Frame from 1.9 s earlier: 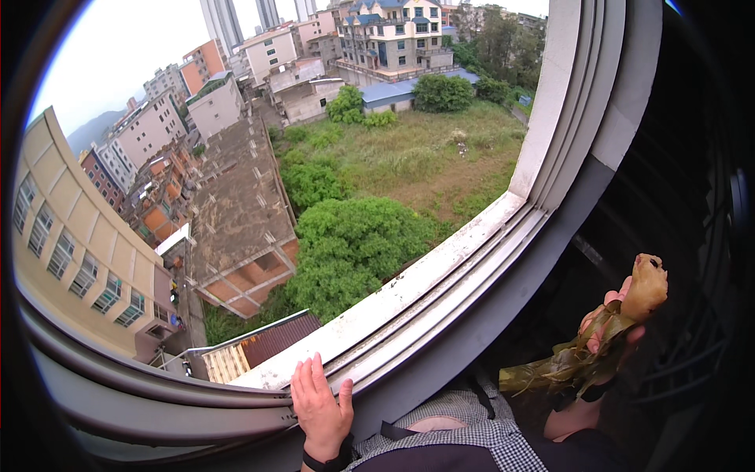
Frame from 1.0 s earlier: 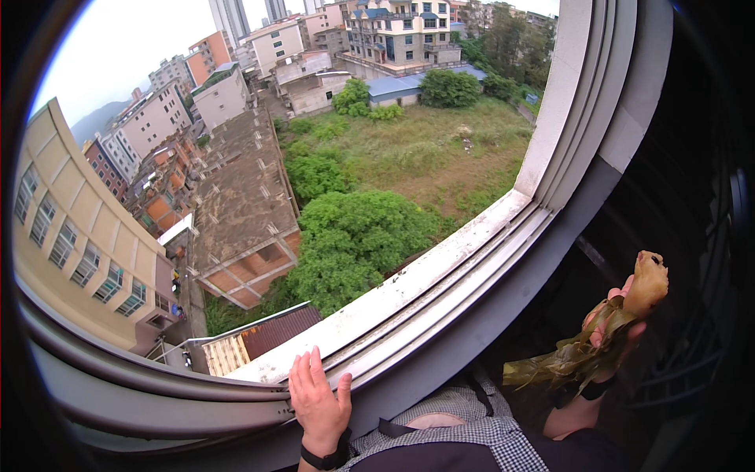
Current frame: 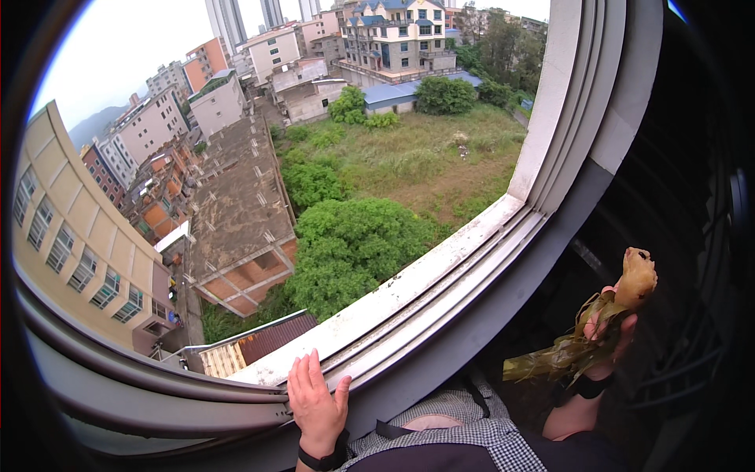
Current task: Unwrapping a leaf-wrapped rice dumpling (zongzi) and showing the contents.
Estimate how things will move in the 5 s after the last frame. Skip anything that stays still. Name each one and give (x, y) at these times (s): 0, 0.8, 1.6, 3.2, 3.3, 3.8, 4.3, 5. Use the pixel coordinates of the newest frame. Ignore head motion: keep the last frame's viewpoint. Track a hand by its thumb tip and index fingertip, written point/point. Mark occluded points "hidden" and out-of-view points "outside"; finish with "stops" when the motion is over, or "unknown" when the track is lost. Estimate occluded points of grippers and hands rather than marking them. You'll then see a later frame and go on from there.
leaf-wrapped rice dumpling (zongzi): (609, 315) (595, 313) (496, 414) (499, 415) (498, 414) (505, 400) (508, 407) (515, 425)
right hand: (638, 319)/(603, 283) (625, 319)/(589, 285) (530, 423)/(486, 387) (536, 423)/(493, 396) (532, 424)/(492, 392) (537, 411)/(505, 372) (545, 406)/(489, 393) (544, 442)/(496, 445)

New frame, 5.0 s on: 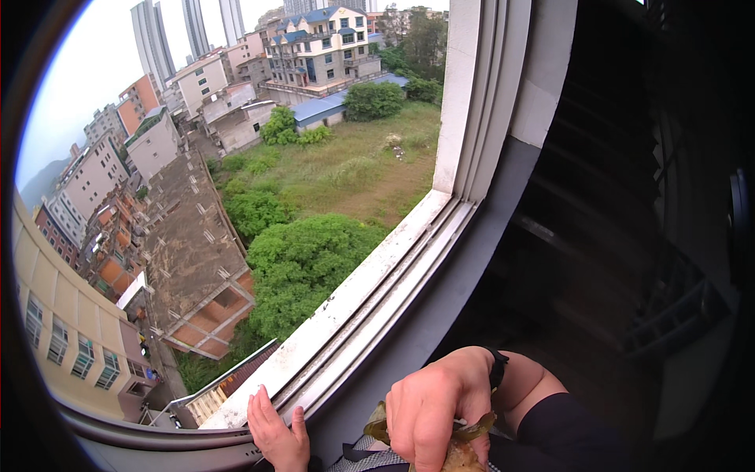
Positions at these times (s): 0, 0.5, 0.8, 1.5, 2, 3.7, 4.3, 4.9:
leaf-wrapped rice dumpling (zongzi): (458, 453) (467, 444) (464, 442) (476, 381) (486, 380) (483, 376) (498, 379) (487, 376)
right hand: (497, 466)/outside (508, 460)/(431, 471) (506, 450)/(430, 459) (516, 370)/(465, 353) (508, 352)/(476, 358) (507, 354)/(478, 355) (511, 355)/(482, 356) (508, 352)/(477, 353)

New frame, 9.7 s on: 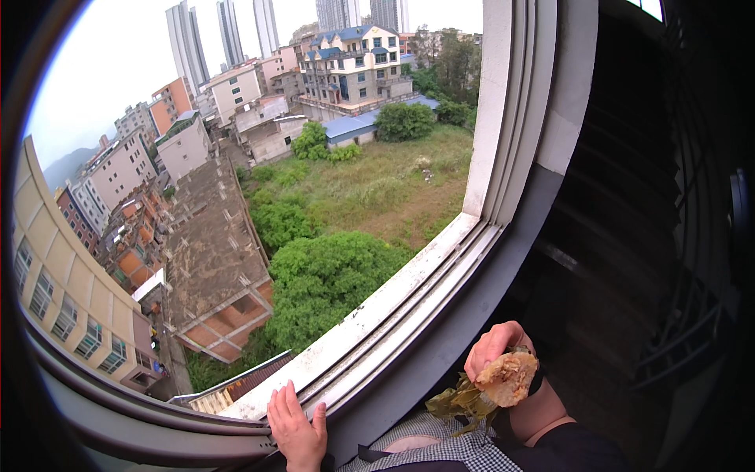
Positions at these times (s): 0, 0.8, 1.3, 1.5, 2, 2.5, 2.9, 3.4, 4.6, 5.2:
leaf-wrapped rice dumpling (zongzi): (498, 383) (497, 385) (489, 383) (487, 384) (494, 385) (487, 384) stops

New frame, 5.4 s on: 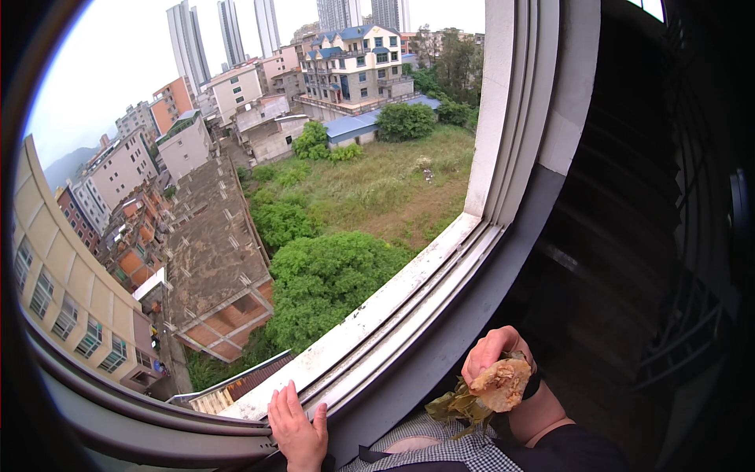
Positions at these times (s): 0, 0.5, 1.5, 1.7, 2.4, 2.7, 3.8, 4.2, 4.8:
right hand: (518, 367)/(488, 369) (519, 368)/(486, 371) (519, 374)/(485, 370) (522, 383)/(490, 370) (518, 394)/(486, 369) stops

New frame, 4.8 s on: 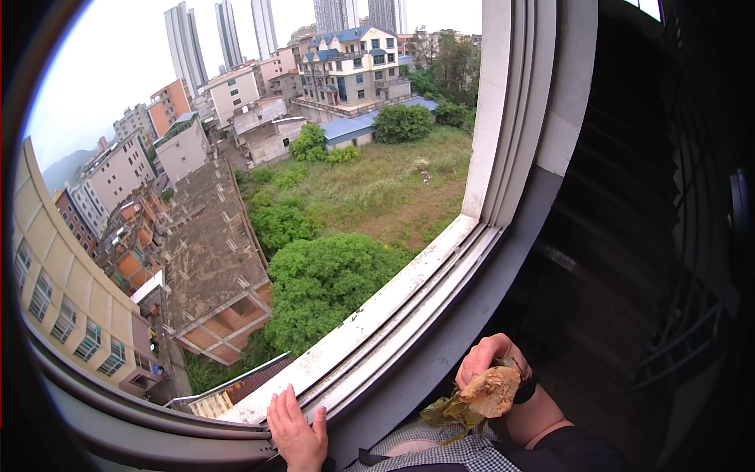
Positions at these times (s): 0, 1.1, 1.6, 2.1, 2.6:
leaf-wrapped rice dumpling (zongzi): (483, 395) hidden (477, 393) (453, 425) (460, 443)

